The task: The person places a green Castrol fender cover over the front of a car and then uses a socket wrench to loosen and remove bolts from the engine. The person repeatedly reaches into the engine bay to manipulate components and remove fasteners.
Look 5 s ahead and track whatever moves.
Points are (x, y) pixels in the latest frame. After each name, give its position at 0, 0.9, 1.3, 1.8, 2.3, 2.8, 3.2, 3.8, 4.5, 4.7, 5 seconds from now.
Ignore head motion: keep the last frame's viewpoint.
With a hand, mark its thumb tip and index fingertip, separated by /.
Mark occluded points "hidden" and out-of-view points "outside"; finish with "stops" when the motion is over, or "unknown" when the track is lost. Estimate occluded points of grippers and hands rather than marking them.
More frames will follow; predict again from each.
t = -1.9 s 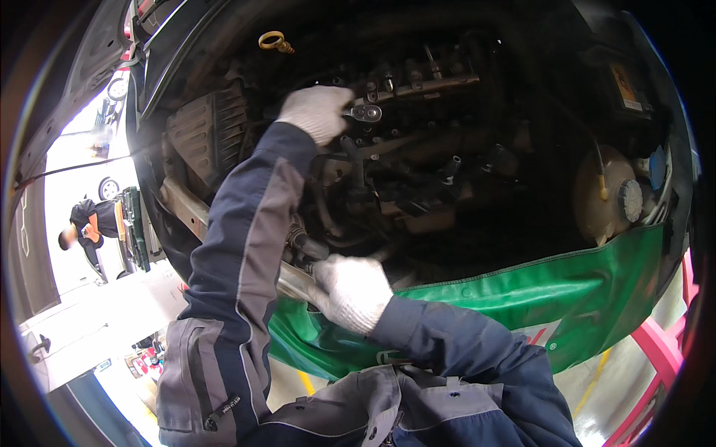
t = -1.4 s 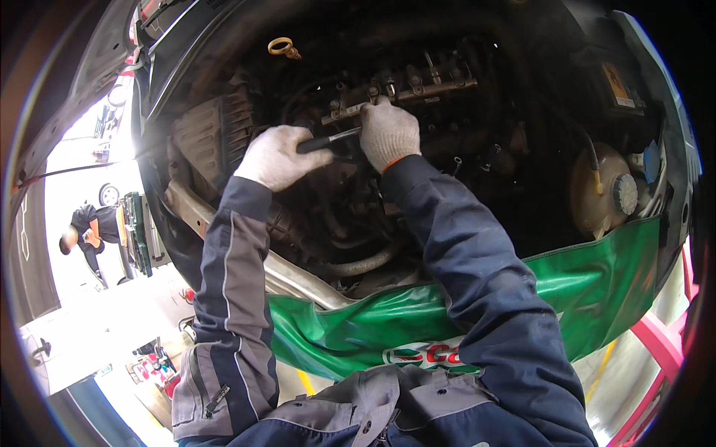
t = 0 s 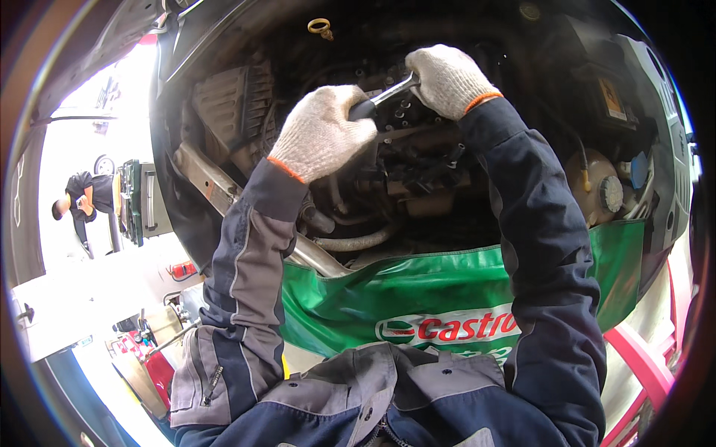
ratchet wrench with black grip: (375, 102) (378, 84) (402, 133) (420, 91) (423, 93) (437, 118) (424, 84) (449, 109) (471, 63) (473, 52) (475, 61)
left hand: (366, 125)/(361, 116) (368, 87)/(366, 67) (412, 147)/(393, 146) (430, 119)/(410, 112) (425, 113)/(412, 100) (448, 135)/(427, 130) (422, 97)/(409, 79) (458, 129)/(442, 110) (475, 78)/(463, 64) (482, 68)/(474, 55) (475, 75)/(467, 60)
right hand: (418, 80)/(418, 75) (420, 105)/(424, 105) (420, 94)/(416, 93) (465, 73)/(465, 69) (462, 81)/(467, 75) (468, 94)/(460, 87) (463, 103)/(462, 97) (469, 82)/(465, 74) (503, 71)/(508, 60) (521, 66)/(525, 66) (516, 71)/(517, 71)

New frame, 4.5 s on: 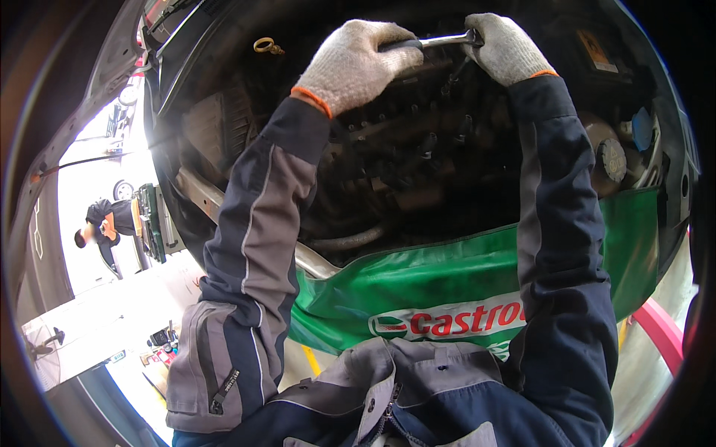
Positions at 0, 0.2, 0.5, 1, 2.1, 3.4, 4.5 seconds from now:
ratchet wrench with black grip: (423, 42) (413, 31) (426, 39) (422, 37) (442, 76) hidden hidden
left hand: (420, 57)/(410, 46) (415, 45)/(411, 34) (422, 54)/(415, 41) (406, 40)/(406, 28) (441, 80)/(420, 71) (473, 61)/(466, 58) (482, 58)/(481, 66)
right hand: (465, 43)/(468, 29) (476, 32)/(481, 31) (477, 40)/(480, 40) (463, 48)/(469, 50) (470, 72)/(475, 63) (471, 65)/(469, 56) (480, 70)/(483, 64)

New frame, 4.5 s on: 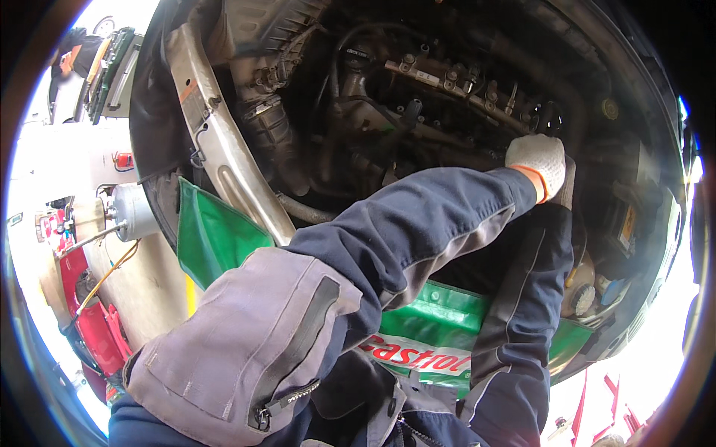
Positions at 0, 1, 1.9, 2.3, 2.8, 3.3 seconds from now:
left hand: (558, 158)/(549, 159) (500, 293)/(488, 294) (488, 302)/(483, 298) (485, 304)/(477, 298) (479, 310)/(471, 301) (477, 311)/(468, 297)
right hand: (536, 153)/(540, 150) (547, 167)/(554, 174) (547, 167)/(554, 164) (547, 165)/(554, 169) (550, 168)/(556, 169) (543, 167)/(551, 170)

